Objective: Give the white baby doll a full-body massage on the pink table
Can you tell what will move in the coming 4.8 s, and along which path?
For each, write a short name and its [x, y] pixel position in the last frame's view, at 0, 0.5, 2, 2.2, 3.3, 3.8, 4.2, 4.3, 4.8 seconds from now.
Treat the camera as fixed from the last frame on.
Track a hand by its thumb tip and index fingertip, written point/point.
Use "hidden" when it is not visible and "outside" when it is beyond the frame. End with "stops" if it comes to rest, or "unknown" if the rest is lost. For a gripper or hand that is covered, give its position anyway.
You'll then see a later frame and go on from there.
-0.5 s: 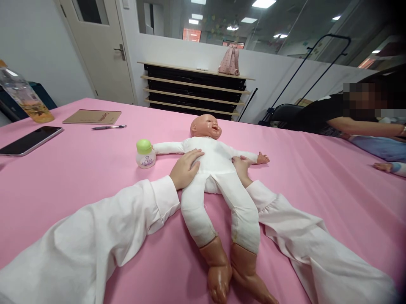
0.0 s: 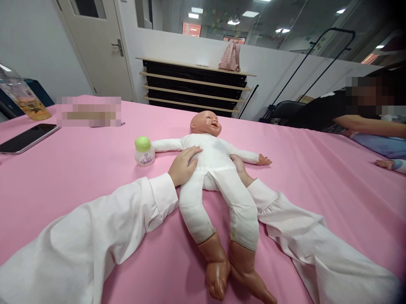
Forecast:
white baby doll: [214, 170] [211, 167] [210, 171] [210, 171] [205, 167] [206, 163] stops
left hand: [196, 158]/[203, 151] [195, 157]/[202, 151] [250, 146]/[254, 144] [251, 144]/[255, 144] [250, 147]/[254, 144] [253, 147]/[258, 146] [252, 148]/[257, 146] stops

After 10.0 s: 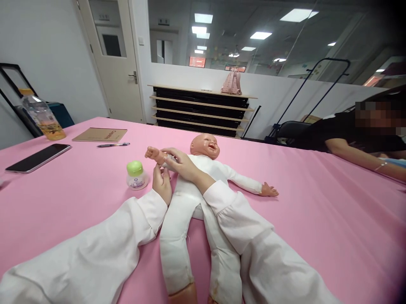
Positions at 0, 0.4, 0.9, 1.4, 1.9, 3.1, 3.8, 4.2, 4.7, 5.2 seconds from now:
left hand: [166, 166]/[164, 158] [163, 165]/[161, 156] [166, 167]/[168, 159] [159, 165]/[157, 157] [163, 166]/[159, 156] [155, 187]/[163, 178] [180, 272]/[198, 262] outside/[220, 297] outside/[207, 274] outside/[204, 267]
right hand: [163, 156]/[159, 150] [159, 163]/[154, 155] [158, 163]/[156, 159] [157, 163]/[156, 165] [158, 161]/[160, 165] [176, 214]/[165, 205] unknown

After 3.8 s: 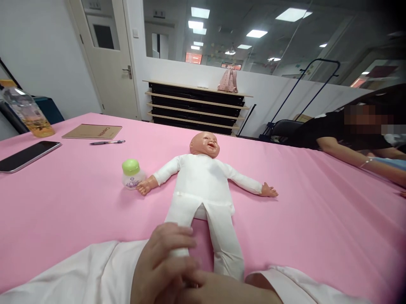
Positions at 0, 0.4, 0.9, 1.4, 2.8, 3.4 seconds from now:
left hand: [181, 274]/[200, 263] outside/[222, 297] outside/[209, 276] outside/[206, 268] outside/[212, 279] outside/[212, 273]

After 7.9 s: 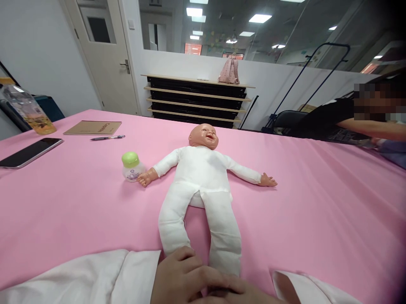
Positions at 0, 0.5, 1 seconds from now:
left hand: outside/[232, 282] [182, 232]/[190, 217] [177, 208]/[169, 186]

